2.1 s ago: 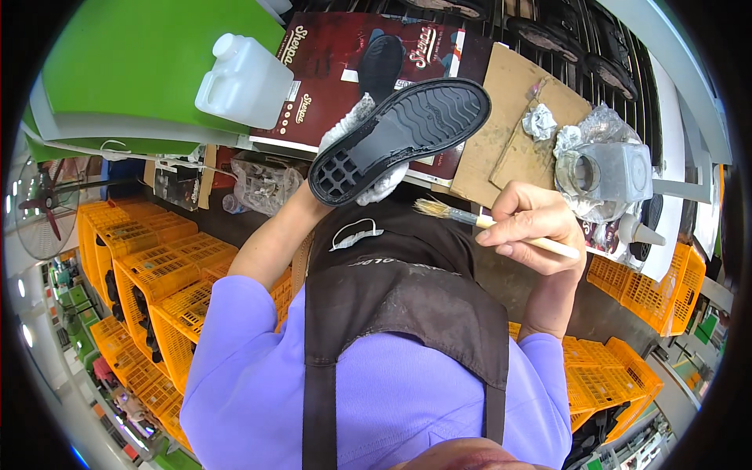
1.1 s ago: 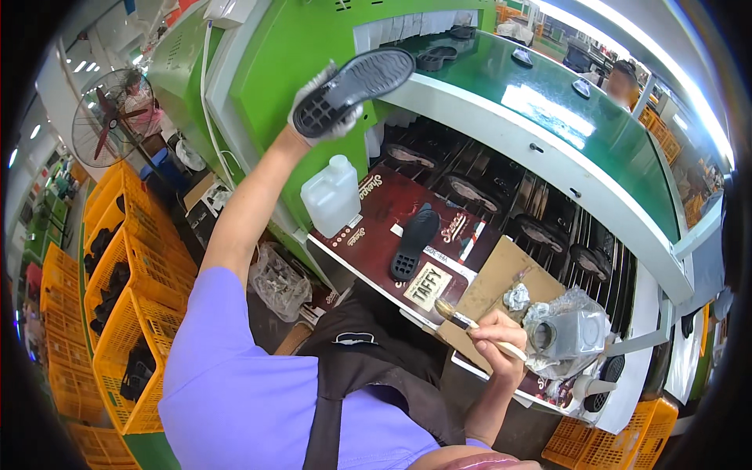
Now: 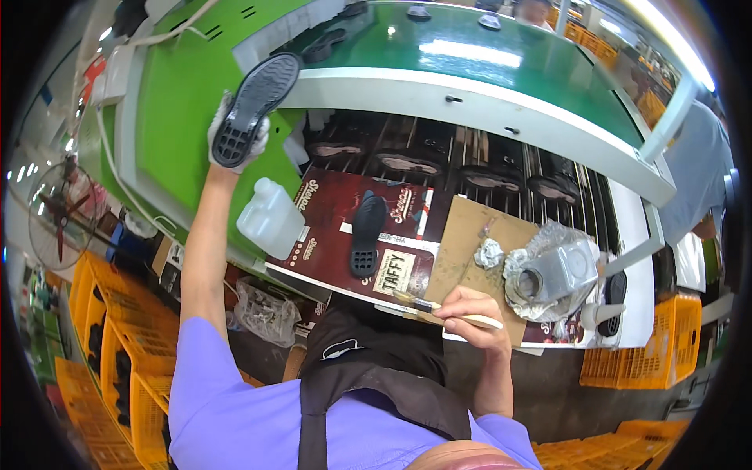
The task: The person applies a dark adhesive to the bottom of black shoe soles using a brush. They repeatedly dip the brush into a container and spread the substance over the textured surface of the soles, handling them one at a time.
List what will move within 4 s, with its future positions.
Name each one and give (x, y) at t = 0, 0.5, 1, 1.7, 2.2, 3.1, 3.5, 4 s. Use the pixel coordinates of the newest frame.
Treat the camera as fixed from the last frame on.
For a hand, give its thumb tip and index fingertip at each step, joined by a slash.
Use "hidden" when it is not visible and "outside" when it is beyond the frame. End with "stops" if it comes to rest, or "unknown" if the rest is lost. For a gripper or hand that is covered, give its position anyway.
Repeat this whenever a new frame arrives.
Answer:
black shoe sole: (253, 107) (253, 104) (252, 107) (368, 199) (410, 263) (408, 274) (409, 280) (418, 285)
wooden-handled paintbrush: (447, 311) (446, 313) (444, 310) (493, 303) (465, 289) (439, 294) (466, 276) (476, 265)
left hand: (228, 97)/(264, 102) (227, 93)/(265, 97) (227, 97)/(264, 98) (328, 177)/(385, 192) (389, 219)/(427, 244) (396, 231)/(429, 262) (401, 239)/(433, 265) (409, 261)/(434, 283)
right hand: (447, 325)/(438, 314) (446, 326)/(438, 315) (444, 322)/(435, 311) (493, 312)/(487, 296) (464, 308)/(454, 296) (444, 311)/(429, 297) (463, 287)/(457, 276) (470, 265)/(471, 257)

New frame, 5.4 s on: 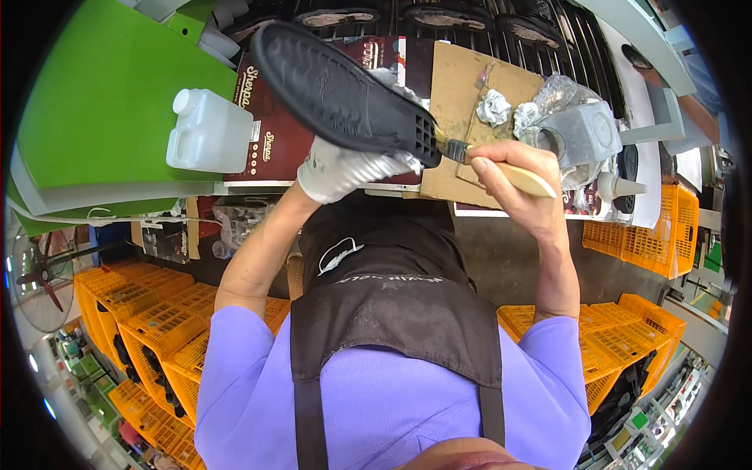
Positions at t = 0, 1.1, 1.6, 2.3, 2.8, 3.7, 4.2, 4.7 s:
black shoe sole: (347, 103) (378, 103) (410, 181) (398, 162) (387, 161) (395, 162) (382, 160) (286, 2)
wooden-handled paintbrush: (489, 162) (522, 158) (474, 160) (435, 190) (409, 230) (465, 108) (415, 198) (532, 161)
left hand: (420, 165)/(401, 83) (409, 162)/(400, 104) (364, 144)/(426, 169) (366, 141)/(409, 152) (353, 140)/(404, 145) (380, 165)/(398, 149) (353, 140)/(392, 133) outside
right hand: (478, 164)/(477, 155) (551, 145)/(526, 148) (469, 174)/(461, 160) (430, 189)/(422, 188) (417, 243)/(399, 232) (452, 100)/(447, 108) (416, 216)/(401, 205) (538, 166)/(530, 154)

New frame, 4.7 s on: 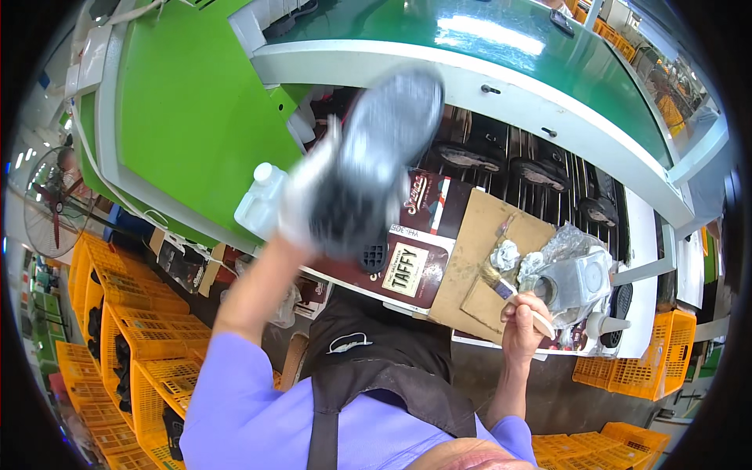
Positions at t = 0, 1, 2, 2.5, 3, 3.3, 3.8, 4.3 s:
black shoe sole: (375, 253) (366, 221) (384, 225) (415, 245) (425, 258) (424, 268) (424, 274) (428, 276)
wooden-handled paintbrush: (519, 304) (554, 297) (557, 311) (566, 314) (528, 312) (501, 305) (480, 303) (453, 310)
left hand: (331, 128)/(395, 149) (375, 255)/(346, 225) (364, 226)/(402, 214) (447, 276)/(446, 233) (471, 291)/(471, 244) (468, 297)/(470, 246) (461, 302)/(466, 279) (460, 302)/(464, 285)
right hand: (522, 309)/(519, 298) (549, 292)/(551, 292) (553, 310)/(555, 306) (563, 316)/(561, 311) (525, 328)/(534, 309) (479, 313)/(505, 296) (457, 312)/(481, 295) (434, 319)/(456, 299)

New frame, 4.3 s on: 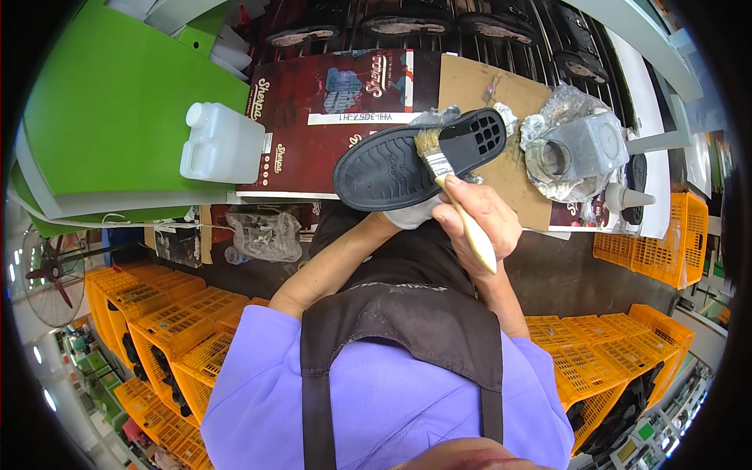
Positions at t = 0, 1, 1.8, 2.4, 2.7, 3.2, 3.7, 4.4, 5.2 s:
black shoe sole: (417, 161) (435, 177) (436, 198) (413, 184) (401, 171) (392, 166) (413, 192) (422, 220) (425, 183)
wooden-handled paintbrush: (451, 194) (440, 195) (470, 152) (455, 173) (440, 194) (434, 213) (435, 216) (447, 216) (483, 208)
left hand: (460, 183)/(460, 162) (454, 229)/(453, 221) (429, 246)/(444, 227) (379, 177)/(427, 190) (359, 152)/(417, 162) (356, 136)/(407, 131) (395, 151)/(430, 167) (422, 193)/(446, 200) (397, 145)/(443, 187)
right hand: (430, 209)/(452, 179) (423, 210)/(430, 184) (462, 161)/(458, 144) (446, 182)/(440, 163) (430, 206)/(426, 185) (424, 230)/(418, 205) (438, 239)/(420, 213) (465, 233)/(444, 227) (489, 231)/(475, 219)

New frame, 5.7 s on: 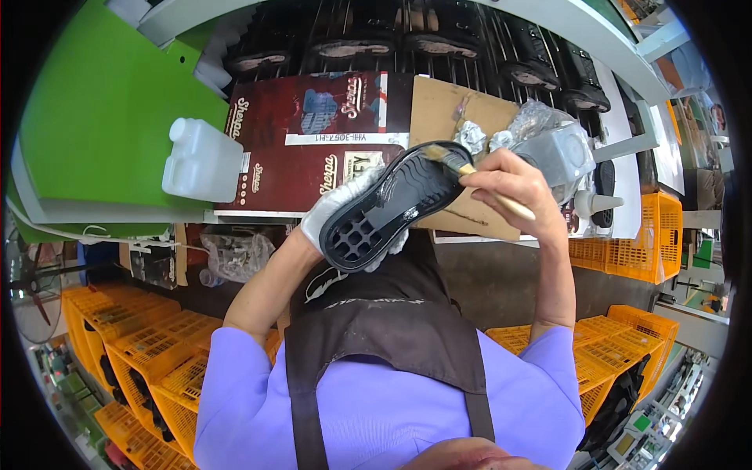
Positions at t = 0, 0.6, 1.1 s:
black shoe sole: (394, 204) (407, 203) (383, 185)
wooden-handled paintbrush: (479, 181) (467, 168) (470, 178)
left hand: (365, 164)/(410, 190) (398, 212)/(406, 193) (361, 178)/(397, 187)
right hand: (476, 196)/(469, 181) (456, 162)/(460, 160) (459, 174)/(454, 176)

